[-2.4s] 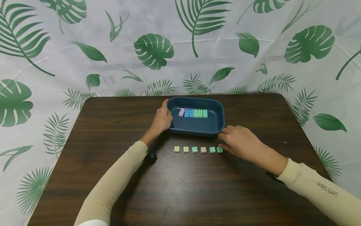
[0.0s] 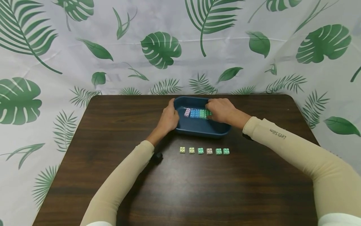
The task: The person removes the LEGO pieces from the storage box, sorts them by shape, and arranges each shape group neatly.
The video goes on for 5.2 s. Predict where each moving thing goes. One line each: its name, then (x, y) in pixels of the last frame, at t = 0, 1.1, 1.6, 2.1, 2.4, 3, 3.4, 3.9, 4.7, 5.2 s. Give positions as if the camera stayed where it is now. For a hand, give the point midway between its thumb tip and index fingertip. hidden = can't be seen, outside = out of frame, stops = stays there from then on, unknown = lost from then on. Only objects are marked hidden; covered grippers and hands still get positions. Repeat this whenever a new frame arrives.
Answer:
light green 2x4 LEGO brick: (206, 114) (199, 129) (188, 153) (182, 160) (182, 162) stops
right hand: (209, 116) (203, 132) (191, 153) (185, 160) (186, 163) (184, 164) (185, 159) (192, 123) (200, 111) (200, 115)

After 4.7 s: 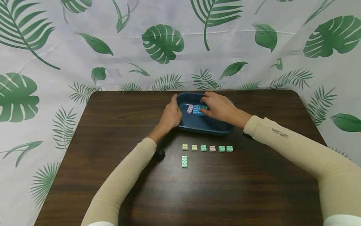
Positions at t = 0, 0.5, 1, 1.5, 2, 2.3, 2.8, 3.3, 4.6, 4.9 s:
blue 2x4 LEGO brick: (200, 110) (200, 110) (200, 110) (199, 110) (199, 113) (199, 123) (198, 152) (197, 163) stops
right hand: (202, 108) (202, 112) (202, 113) (202, 112) (202, 116) (202, 126) (201, 153) (198, 162) (213, 116) (217, 112)

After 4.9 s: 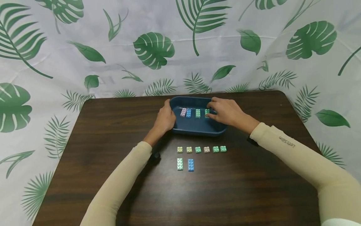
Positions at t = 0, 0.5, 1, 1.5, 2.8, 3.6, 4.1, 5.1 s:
green 2x4 LEGO brick: (207, 113) (207, 114) (207, 113) (208, 113) (199, 142) (200, 164) stops
right hand: (209, 113) (209, 114) (209, 115) (211, 114) (203, 144) (202, 165) (201, 164) (192, 131)

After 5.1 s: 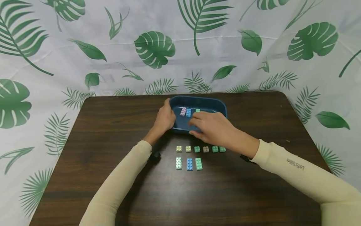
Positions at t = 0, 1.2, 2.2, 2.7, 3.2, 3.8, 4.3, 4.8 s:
green 2x4 LEGO brick: (198, 111) (197, 112) (197, 113) (199, 114) (205, 128) (208, 156) (208, 163) (208, 163)
right hand: (192, 131) (201, 115) (200, 114) (202, 115) (209, 131) (211, 158) (210, 162) (209, 162)

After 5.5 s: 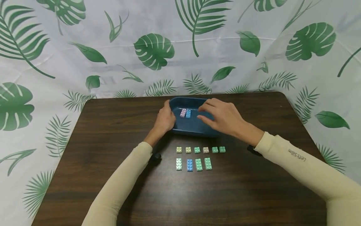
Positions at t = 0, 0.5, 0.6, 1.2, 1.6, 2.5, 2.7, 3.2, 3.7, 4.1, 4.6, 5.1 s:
blue 2x4 LEGO brick: (188, 114) (188, 114) (188, 114) (188, 113) (188, 114) (199, 119) (206, 125) (216, 152) (217, 162) stops
right hand: (200, 116) (191, 106) (191, 108) (190, 112) (190, 115) (202, 120) (210, 127) (220, 152) (219, 161) (219, 161) (212, 141) (191, 115)

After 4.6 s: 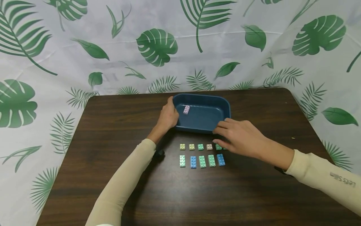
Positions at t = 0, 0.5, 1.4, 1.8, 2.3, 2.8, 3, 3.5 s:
pink 2x4 LEGO brick: (186, 109) (186, 109) (186, 109) (186, 110) (193, 112) (209, 130) (216, 140) (228, 154)
right hand: (216, 138) (195, 112) (190, 113) (190, 112) (197, 115) (213, 131) (219, 140) (232, 155)

